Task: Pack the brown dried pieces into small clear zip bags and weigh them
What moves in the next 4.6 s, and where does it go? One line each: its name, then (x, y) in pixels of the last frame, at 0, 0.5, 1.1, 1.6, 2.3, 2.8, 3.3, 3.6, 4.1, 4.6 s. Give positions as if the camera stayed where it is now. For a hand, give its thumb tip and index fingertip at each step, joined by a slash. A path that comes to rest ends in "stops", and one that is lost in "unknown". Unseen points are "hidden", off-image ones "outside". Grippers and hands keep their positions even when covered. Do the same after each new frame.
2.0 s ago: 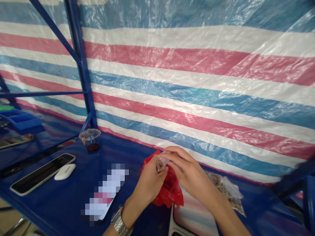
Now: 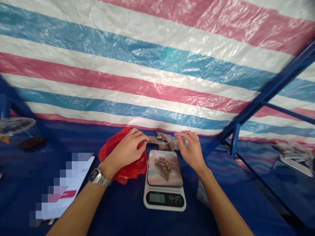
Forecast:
small clear zip bag: (164, 167) (162, 169) (146, 147) (112, 133) (113, 130) (115, 131) (118, 127) (130, 132) (136, 137) (126, 133)
small clear scoop cup: hidden hidden hidden (126, 158) (125, 159) (123, 164) (128, 154) (150, 123) (140, 132) (142, 126)
left hand: (146, 143)/(150, 144) (146, 140)/(152, 142) (151, 141)/(154, 142) (115, 130)/(117, 136) (118, 129)/(119, 138) (120, 127)/(123, 134) (124, 125)/(125, 123) (138, 132)/(137, 134) (144, 136)/(143, 135) (137, 132)/(130, 137)
right hand: (178, 137)/(174, 137) (159, 158)/(157, 150) (153, 147)/(154, 137) (130, 159)/(123, 160) (130, 159)/(116, 163) (130, 163)/(114, 169) (129, 160)/(124, 154) (150, 127)/(148, 118) (145, 135)/(126, 130) (144, 130)/(135, 119)

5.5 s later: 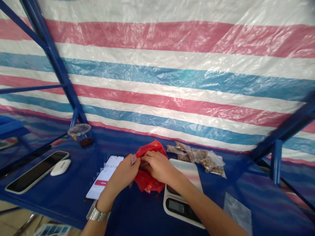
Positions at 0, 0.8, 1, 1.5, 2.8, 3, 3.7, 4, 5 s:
small clear zip bag: (133, 161) (151, 154) (152, 155) (137, 145) (188, 176) (188, 176) (188, 176) (187, 177) (181, 155)
small clear scoop cup: (145, 164) (158, 145) (157, 150) (149, 162) (157, 167) (159, 168) (159, 168) (159, 168) hidden
left hand: (140, 159)/(137, 165) (156, 152)/(155, 153) (158, 152)/(158, 150) (144, 145)/(140, 149) (176, 150)/(176, 153) (172, 145)/(171, 148) (170, 143)/(170, 146) (173, 146)/(173, 150) (177, 147)/(177, 152)
right hand: (147, 166)/(139, 163) (163, 147)/(151, 145) (162, 150)/(147, 149) (153, 158)/(145, 153) (194, 152)/(190, 147) (200, 149)/(195, 145) (193, 153)/(190, 149) (183, 166)/(180, 156) (187, 151)/(185, 154)

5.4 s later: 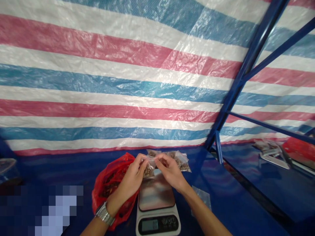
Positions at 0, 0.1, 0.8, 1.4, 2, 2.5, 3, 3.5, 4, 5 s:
small clear zip bag: (150, 167) (150, 166) (150, 168) (152, 167) (153, 166) (153, 168) (152, 167) (152, 168) (156, 169) (173, 160)
right hand: (155, 159)/(154, 162) (154, 161)/(154, 163) (155, 159)/(154, 163) (154, 160)/(154, 163) (153, 162)/(152, 163) (156, 158)/(156, 162) (155, 159)/(154, 162) (155, 159)/(154, 161) (156, 159)/(155, 162) (179, 154)/(178, 154)

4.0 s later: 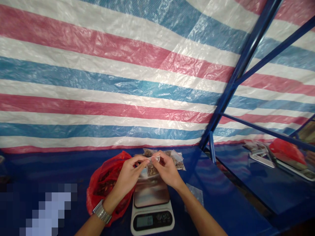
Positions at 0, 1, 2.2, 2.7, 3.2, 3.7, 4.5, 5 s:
small clear zip bag: (152, 167) (169, 159) stops
small clear zip bag: (195, 197) (195, 197) (152, 160) (130, 150) (133, 153) (85, 218) (79, 229) (80, 227)
small clear scoop cup: hidden hidden (113, 192) (116, 191) (118, 190) (120, 189) (113, 192) (120, 188)
left hand: (149, 160)/(150, 160) (145, 162)/(149, 163) (154, 170)/(148, 148) (127, 153)/(123, 141) (132, 154)/(134, 144) (95, 207)/(94, 202) (86, 210)/(90, 202) unknown
right hand: (152, 157)/(151, 160) (174, 153)/(173, 153) (150, 163)/(149, 168) (138, 140)/(138, 145) (137, 144)/(134, 144) (124, 194)/(123, 187) (116, 206)/(102, 204) (122, 197)/(122, 195)

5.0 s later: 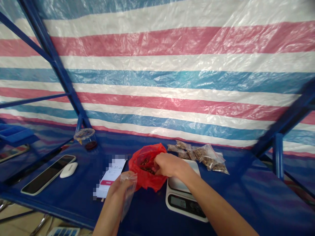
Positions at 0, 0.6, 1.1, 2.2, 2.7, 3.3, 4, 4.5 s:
small clear zip bag: (133, 182) (135, 182) (134, 184) (151, 152) (150, 157) (139, 163) (141, 171) (142, 183)
small clear scoop cup: (157, 167) (155, 168) (154, 165) (162, 142) (153, 147) (156, 162) (154, 164) (157, 166)
right hand: (158, 174)/(158, 173) (161, 167)/(155, 166) (158, 164)/(154, 165) (163, 147)/(159, 142) (160, 144)/(149, 142) (163, 165)/(156, 163) (159, 169)/(153, 167) (165, 169)/(156, 169)

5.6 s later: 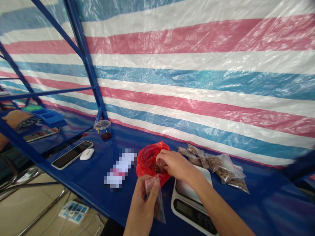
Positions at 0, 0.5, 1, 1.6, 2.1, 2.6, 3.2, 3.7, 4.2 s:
small clear zip bag: (155, 197) (145, 188) (149, 171) (154, 169) (139, 156) (148, 152) (150, 152) (151, 152) (147, 151)
small clear scoop cup: (160, 165) (159, 165) (163, 153) (157, 158) (158, 160) (161, 161) (163, 162) (163, 166) (165, 156)
left hand: (159, 180)/(156, 181) (150, 172)/(149, 170) (150, 169)/(147, 157) (157, 167)/(153, 156) (143, 149)/(141, 142) (152, 157)/(150, 148) (149, 157)/(151, 149) (153, 156)/(155, 151) (152, 152)/(154, 142)
right hand: (167, 168)/(158, 166) (162, 172)/(156, 166) (164, 159)/(159, 154) (166, 159)/(152, 158) (164, 163)/(156, 160) unknown

